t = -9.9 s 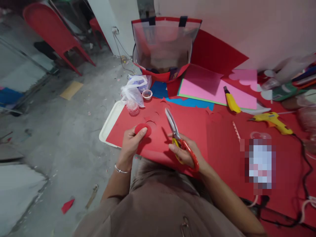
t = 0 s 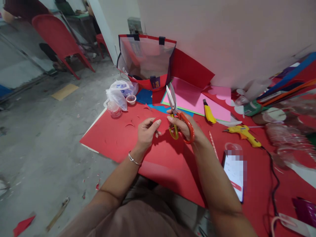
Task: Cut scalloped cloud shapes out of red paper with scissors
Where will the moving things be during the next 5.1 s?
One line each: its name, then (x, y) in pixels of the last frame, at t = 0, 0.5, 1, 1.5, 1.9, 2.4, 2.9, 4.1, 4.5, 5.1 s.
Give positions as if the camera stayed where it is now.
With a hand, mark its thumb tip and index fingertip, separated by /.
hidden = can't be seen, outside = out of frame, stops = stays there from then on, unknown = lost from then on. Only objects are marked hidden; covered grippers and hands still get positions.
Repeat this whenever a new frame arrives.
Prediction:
scissors with red and yellow handles: (176, 114) (176, 123) (174, 126) (173, 126) (173, 126) (173, 127) (177, 114) (181, 111) (180, 111) (177, 113)
left hand: (161, 119)/(159, 123) (156, 117)/(153, 122) (157, 118)/(152, 124) (156, 118)/(152, 123) (156, 119)/(152, 123) (156, 119)/(152, 124) (166, 121)/(160, 127) (165, 125)/(163, 117) (167, 127)/(166, 118) (167, 126)/(163, 120)
right hand: (168, 115)/(167, 114) (175, 123)/(179, 135) (174, 128)/(175, 136) (173, 128)/(174, 136) (173, 129)/(176, 137) (172, 129)/(176, 138) (166, 122)/(170, 115) (168, 120)/(172, 111) (167, 120)/(172, 111) (165, 122)/(170, 113)

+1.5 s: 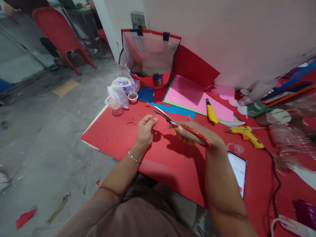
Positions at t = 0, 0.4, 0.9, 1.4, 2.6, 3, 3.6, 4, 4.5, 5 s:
scissors with red and yellow handles: (176, 125) (176, 125) (176, 126) (180, 113) (184, 110) (183, 110) (180, 112) (180, 112) (178, 115) (178, 119)
round red paper cutout: (160, 122) (160, 123) (160, 123) (167, 124) (168, 122) (169, 123) (167, 124) (167, 125) (166, 126) (162, 128)
left hand: (159, 117)/(154, 122) (158, 118)/(154, 122) (159, 117)/(154, 122) (168, 120)/(162, 126) (168, 124)/(166, 115) (169, 126)/(168, 117) (169, 125)/(165, 119) (170, 126)/(168, 119) (169, 126)/(168, 119) (164, 128)/(159, 124)
right hand: (176, 128)/(176, 136) (175, 128)/(178, 136) (175, 129)/(179, 137) (168, 121)/(172, 114) (170, 118)/(175, 110) (170, 119)/(174, 110) (168, 120)/(172, 111) (168, 121)/(172, 112) (167, 122)/(170, 113) (163, 125)/(168, 113)

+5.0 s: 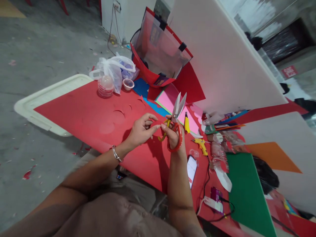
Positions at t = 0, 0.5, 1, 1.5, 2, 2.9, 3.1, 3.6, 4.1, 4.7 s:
scissors with red and yellow handles: (174, 123) (167, 131) (155, 146) (158, 153) (157, 154) (157, 155) (156, 155) (157, 156) (163, 147) (158, 156)
round red paper cutout: (158, 127) (149, 135) (140, 135) (141, 139) (140, 140) (141, 142) stops
left hand: (162, 128)/(156, 122) (154, 131)/(148, 131) (144, 130)/(138, 132) (146, 136)/(139, 139) (146, 137)/(139, 140) (146, 139)/(141, 142) (146, 140)/(141, 142) (146, 141)/(142, 143) stops
right hand: (161, 125)/(165, 115) (154, 131)/(159, 123) (158, 147)/(146, 146) (161, 156)/(146, 152) (159, 159)/(146, 155) (160, 163)/(146, 157) (160, 163)/(146, 157) (158, 162)/(147, 158) (154, 150)/(153, 142) (162, 158)/(146, 155)

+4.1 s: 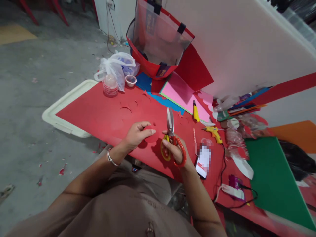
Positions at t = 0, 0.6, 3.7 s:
scissors with red and yellow handles: (171, 136) (167, 145) (177, 135)
round red paper cutout: (151, 134) (151, 134) (166, 144)
left hand: (157, 131)/(151, 134) (156, 131)/(151, 133) (168, 138)/(162, 135)
right hand: (163, 139)/(162, 133) (172, 147)/(156, 146) (171, 140)/(169, 130)

